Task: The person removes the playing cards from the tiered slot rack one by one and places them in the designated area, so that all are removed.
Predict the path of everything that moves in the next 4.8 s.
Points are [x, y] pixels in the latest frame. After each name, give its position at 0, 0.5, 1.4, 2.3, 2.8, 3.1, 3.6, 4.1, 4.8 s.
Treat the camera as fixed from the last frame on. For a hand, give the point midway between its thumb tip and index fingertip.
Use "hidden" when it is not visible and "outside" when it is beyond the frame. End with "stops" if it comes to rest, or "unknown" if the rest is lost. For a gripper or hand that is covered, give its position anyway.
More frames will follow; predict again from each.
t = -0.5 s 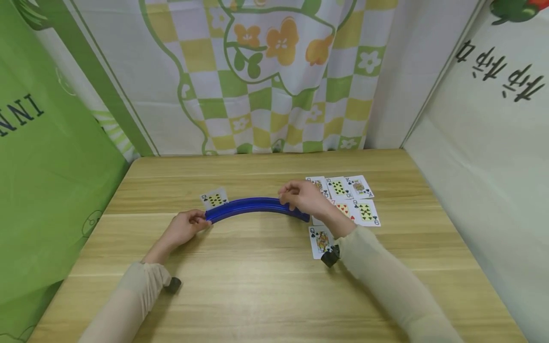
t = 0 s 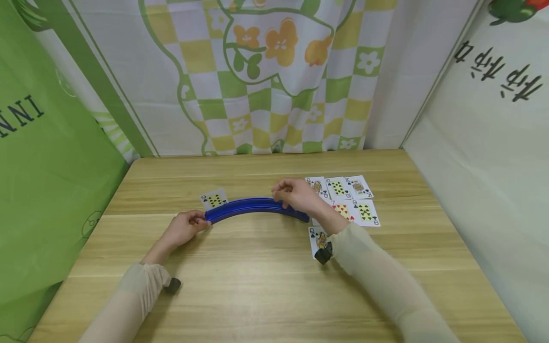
nine of spades playing card: [215, 201] [215, 201] [215, 201] [215, 201] [215, 201] [215, 201] [220, 198] [227, 196] [248, 199]
right hand: [276, 193] [266, 192] [252, 192] [236, 191] [227, 191] [227, 191] [231, 188] [240, 185] [259, 185]

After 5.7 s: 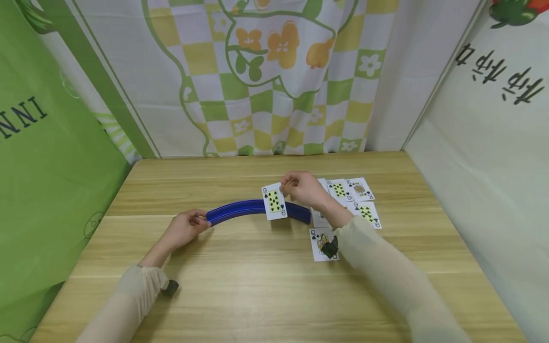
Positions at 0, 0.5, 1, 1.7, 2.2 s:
nine of spades playing card: [274, 201] [289, 203] [307, 206] [332, 218] [347, 234]
left hand: [213, 219] [211, 216] [212, 211] [212, 209] [212, 205]
right hand: [284, 187] [298, 188] [317, 191] [343, 203] [355, 218]

